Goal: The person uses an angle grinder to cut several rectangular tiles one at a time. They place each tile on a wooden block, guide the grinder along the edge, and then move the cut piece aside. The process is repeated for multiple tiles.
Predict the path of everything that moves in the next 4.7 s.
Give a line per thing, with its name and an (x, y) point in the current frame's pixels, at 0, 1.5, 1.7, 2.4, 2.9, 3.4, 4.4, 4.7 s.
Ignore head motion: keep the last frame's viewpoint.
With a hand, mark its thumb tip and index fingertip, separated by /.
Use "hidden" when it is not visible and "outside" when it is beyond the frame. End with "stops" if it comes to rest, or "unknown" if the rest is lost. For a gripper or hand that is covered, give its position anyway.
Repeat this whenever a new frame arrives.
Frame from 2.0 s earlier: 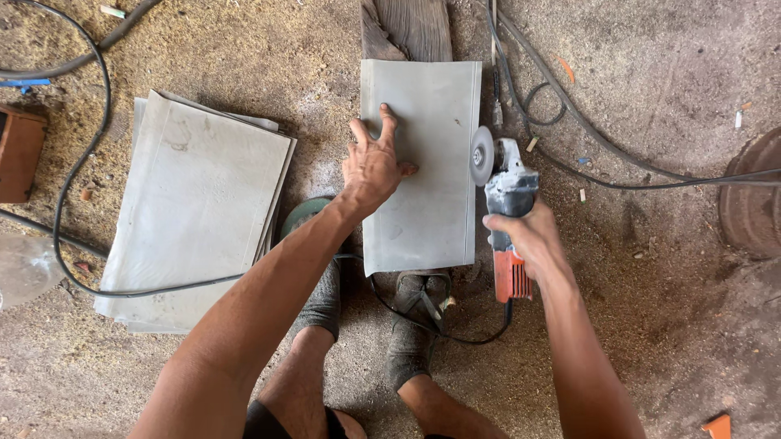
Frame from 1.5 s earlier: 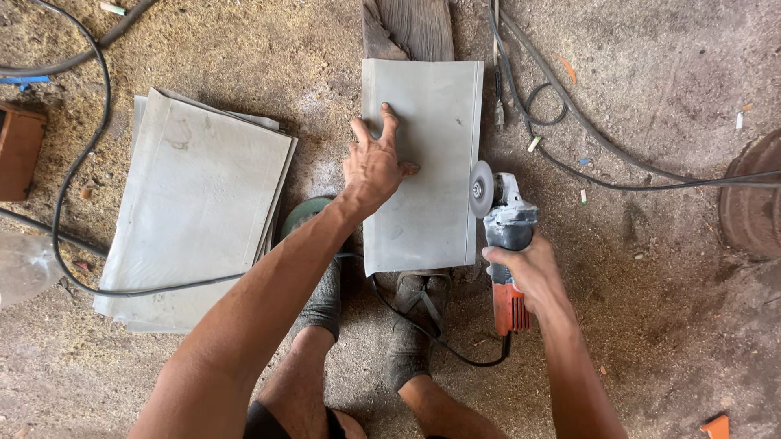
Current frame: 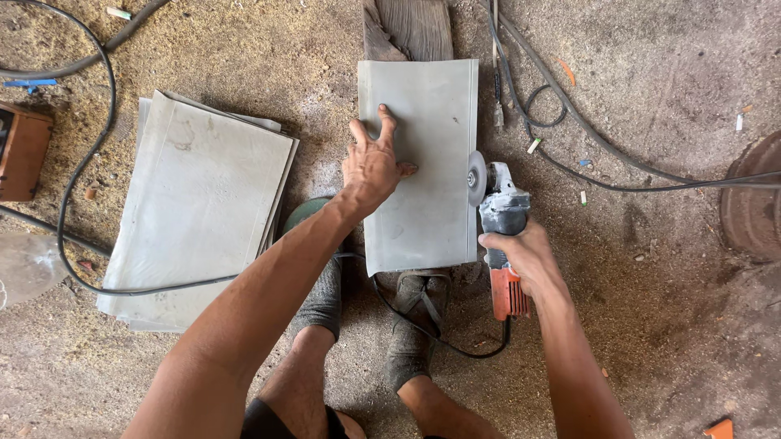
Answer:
orange and grey angle grinder: (504, 230) (504, 204) (505, 200) (504, 193) (508, 169) (507, 163) (504, 157) (505, 148)
right hand: (482, 243)/(493, 223) (482, 218)/(492, 200) (483, 214)/(493, 194) (481, 206)/(490, 188) (485, 184)/(493, 168) (484, 178)/(493, 160) (482, 173)/(488, 162) (483, 162)/(489, 148)

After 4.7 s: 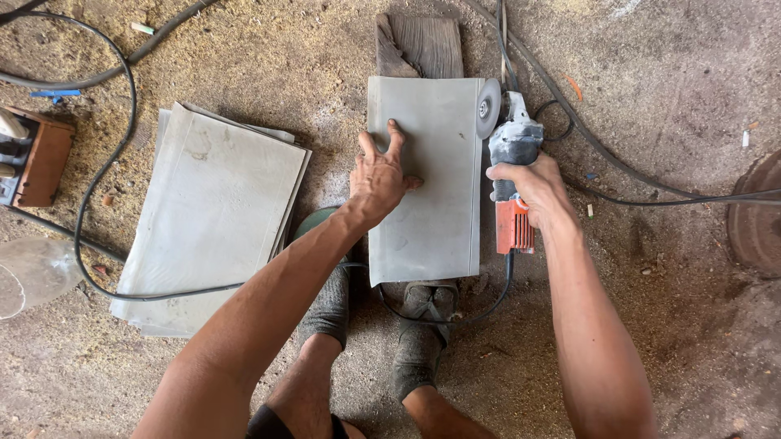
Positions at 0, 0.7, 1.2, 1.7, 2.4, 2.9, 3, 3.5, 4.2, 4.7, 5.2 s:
orange and grey angle grinder: (514, 161) (510, 155) (510, 143) (565, 195) (518, 272) (516, 274) (515, 273) (513, 282) (548, 271) (521, 280) (520, 287)
grey rectangular tile: (425, 179) (423, 180) (422, 180) (409, 123) (418, 123) (418, 125) (418, 126) (415, 111) (409, 139) (434, 136) (443, 125)
left hand: (417, 183)/(394, 120) (415, 182)/(393, 121) (416, 183)/(391, 119) (374, 63)/(381, 57) (382, 120)/(365, 107) (380, 134)/(362, 108) (379, 134)/(360, 110) (373, 104)/(371, 83) (395, 149)/(354, 107) (405, 188)/(385, 124) (420, 199)/(414, 132)
right hand: (491, 175)/(497, 161) (488, 168)/(493, 158) (490, 155)/(496, 143) (552, 192)/(552, 185) (497, 284)/(506, 262) (493, 286)/(506, 260) (491, 286)/(505, 261) (493, 290)/(505, 270) (530, 278)/(538, 264) (498, 293)/(514, 267) (497, 301)/(513, 274)

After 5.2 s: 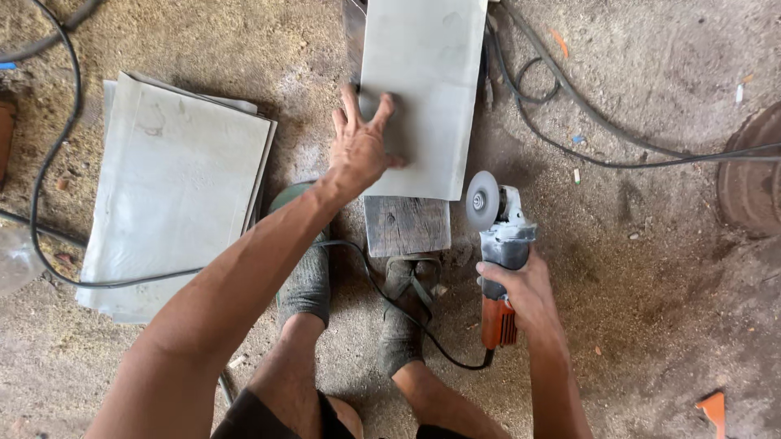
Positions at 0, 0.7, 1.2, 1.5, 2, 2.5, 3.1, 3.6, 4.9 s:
orange and grey angle grinder: (504, 256) (496, 262) (496, 261) (494, 259) (494, 252) (495, 245) (496, 236) (496, 227) (500, 200)
right hand: (480, 271)/(497, 243) (473, 275)/(491, 248) (474, 274)/(490, 247) (471, 271)/(488, 245) (472, 264)/(488, 240) (471, 256)/(486, 234) (473, 248)/(484, 226) (474, 239)/(485, 219) (477, 214)/(487, 195)

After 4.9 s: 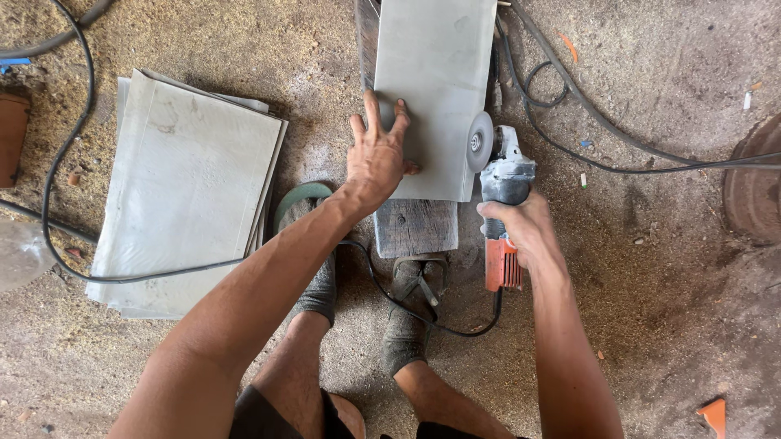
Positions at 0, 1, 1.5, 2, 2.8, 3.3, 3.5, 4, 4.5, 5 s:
orange and grey angle grinder: (504, 198) (506, 174) (506, 184) (500, 239) (500, 224) (494, 219) (494, 213) (497, 200) (497, 195) (503, 219)
grey rectangular tile: (430, 94) (429, 100) (431, 98) (429, 87) (428, 108) (425, 113) (424, 117) (427, 113) (422, 125) (418, 147)
left hand: (415, 174)/(402, 101) (415, 180)/(401, 108) (415, 177)/(405, 104) (415, 171)/(399, 95) (412, 192)/(397, 122) (409, 196)/(397, 130) (405, 197)/(395, 133) (408, 192)/(399, 127) (403, 202)/(393, 137) (414, 188)/(389, 119)
right hand: (481, 211)/(491, 192) (483, 188)/(488, 172) (485, 199)/(493, 182) (479, 253)/(489, 234) (477, 240)/(487, 219) (474, 232)/(484, 213) (473, 225)/(481, 207) (476, 215)/(487, 192) (475, 208)/(484, 189) (481, 230)/(495, 205)

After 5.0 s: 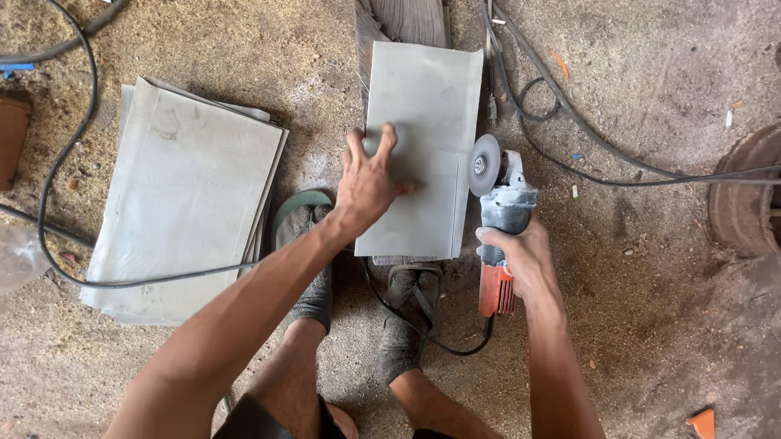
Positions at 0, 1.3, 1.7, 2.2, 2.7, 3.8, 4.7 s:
orange and grey angle grinder: (504, 224) (499, 216) (497, 211) (495, 211) (495, 204) (496, 192) (500, 182)
left hand: (414, 193)/(390, 123) (415, 180)/(394, 99) (413, 182)/(393, 104) (414, 186)/(392, 109) stops
right hand: (482, 235)/(496, 211) (476, 228)/(487, 208) (475, 224)/(484, 206) (473, 224)/(482, 205) (473, 215)/(482, 195) (473, 204)/(482, 187) (477, 196)/(486, 177)

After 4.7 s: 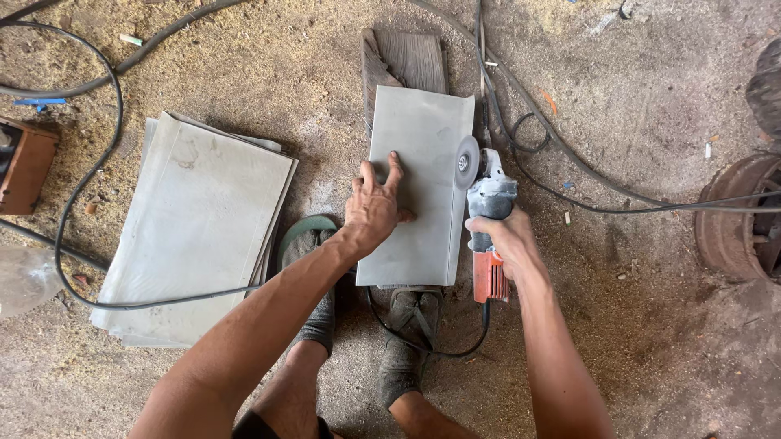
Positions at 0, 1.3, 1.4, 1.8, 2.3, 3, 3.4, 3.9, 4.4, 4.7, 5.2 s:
orange and grey angle grinder: (491, 215) (489, 211) (489, 208) (488, 205) (489, 199) (489, 191) (490, 189) (489, 183) (488, 177) stops
right hand: (470, 227)/(478, 210) (471, 222)/(477, 207) (471, 219)/(476, 206) (469, 217)/(475, 204) (470, 210)/(476, 199) (469, 202)/(475, 189) (471, 199)/(477, 190) (470, 195)/(475, 183) (469, 189)/(473, 177) stops

